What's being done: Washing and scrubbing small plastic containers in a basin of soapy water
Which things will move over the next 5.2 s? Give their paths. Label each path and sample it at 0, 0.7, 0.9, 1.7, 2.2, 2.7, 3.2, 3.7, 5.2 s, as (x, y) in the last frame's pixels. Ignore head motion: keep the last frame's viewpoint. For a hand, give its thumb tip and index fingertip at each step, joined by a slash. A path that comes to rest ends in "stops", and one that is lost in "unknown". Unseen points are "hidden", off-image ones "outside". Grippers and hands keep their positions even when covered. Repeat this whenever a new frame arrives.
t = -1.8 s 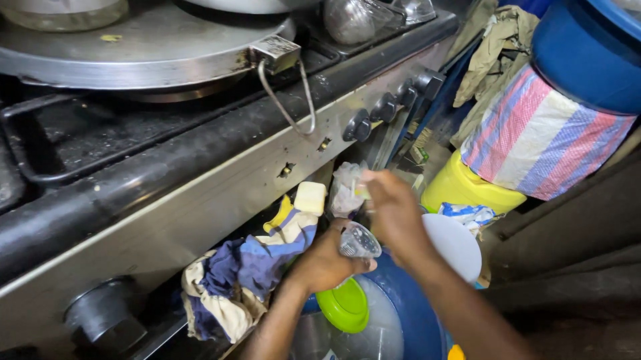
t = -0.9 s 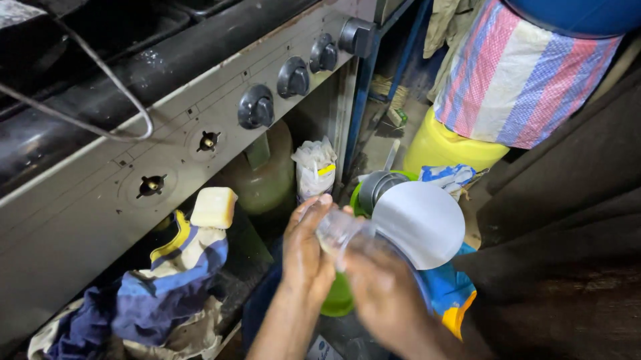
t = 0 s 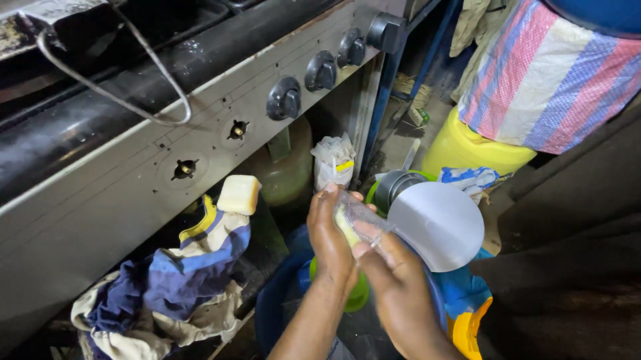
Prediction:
small clear plastic cup: (363, 223) (352, 214) (351, 217) (365, 215) (371, 235) (369, 234) (362, 228) (356, 232) (364, 234)
thin yellow-green sponge scrap: (347, 228) (342, 223) (340, 222) (358, 228) (350, 231) (351, 223) (351, 216) (332, 212) hidden
left hand: (333, 190)/(342, 196) (327, 182)/(337, 189) (335, 188)/(333, 188) (344, 183)/(353, 189) (360, 194)/(362, 202) (357, 189)/(359, 197) (346, 183)/(350, 193) (335, 186)/(356, 190) (348, 196)/(355, 200)
right hand: (359, 246)/(351, 223) (350, 255)/(348, 223) (353, 231)/(346, 217) (372, 242)/(360, 222) (374, 252)/(358, 218) (348, 280)/(345, 221) (366, 270)/(361, 245) (350, 270)/(331, 211) (343, 270)/(344, 218)

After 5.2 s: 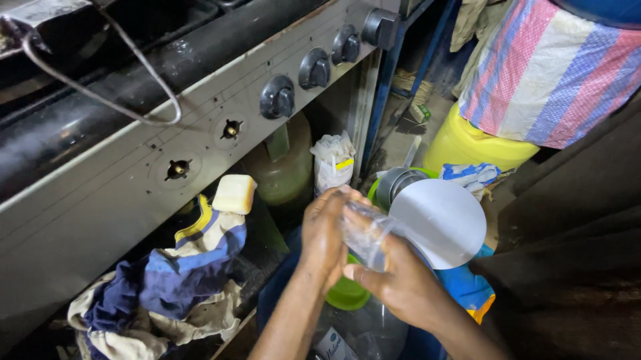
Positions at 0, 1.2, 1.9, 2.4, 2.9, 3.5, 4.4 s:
small clear plastic cup: (365, 232) (388, 252) (382, 252) (380, 242) (374, 243) (364, 241) (376, 223)
thin yellow-green sponge scrap: hidden (414, 204) (403, 219) (409, 212) (409, 212) (408, 205) (428, 201)
left hand: (348, 194)/(355, 198) (380, 214)/(387, 208) (373, 208)/(379, 217) (356, 217)/(360, 214) (361, 217)/(363, 215) (345, 215)/(358, 207) (349, 203)/(366, 194)
right hand: (343, 268)/(344, 216) (424, 212)/(427, 191) (395, 218)/(390, 214) (400, 211)/(401, 209) (396, 212)/(401, 205) (396, 209)/(403, 203) (409, 203)/(416, 207)

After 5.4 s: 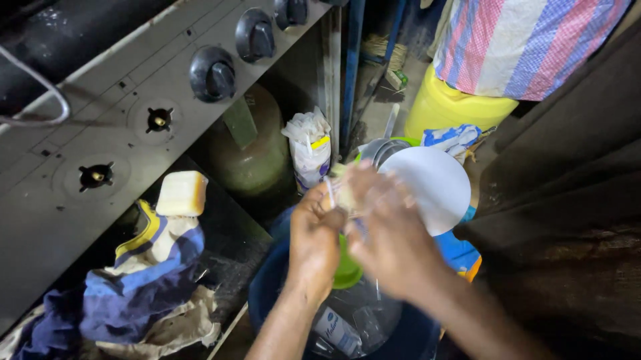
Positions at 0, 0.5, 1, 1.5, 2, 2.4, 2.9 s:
small clear plastic cup: (343, 192) (348, 187) (356, 179) (360, 189) (344, 206) (356, 224) (337, 200)
thin yellow-green sponge scrap: (344, 182) (358, 190) (369, 196) (361, 156) (345, 192) (354, 199) (365, 179)
left hand: (348, 214)/(350, 182) (345, 195)/(345, 178) (344, 190)/(341, 181) (327, 187)/(339, 176) (332, 185)/(345, 197) (340, 192)/(345, 217) (306, 191)/(320, 189)
right hand: (350, 231)/(344, 173) (374, 200)/(359, 186) (383, 198)/(379, 181) (375, 193)/(370, 170) (362, 228)/(338, 195) (346, 236)/(354, 190) (359, 226)/(362, 188)

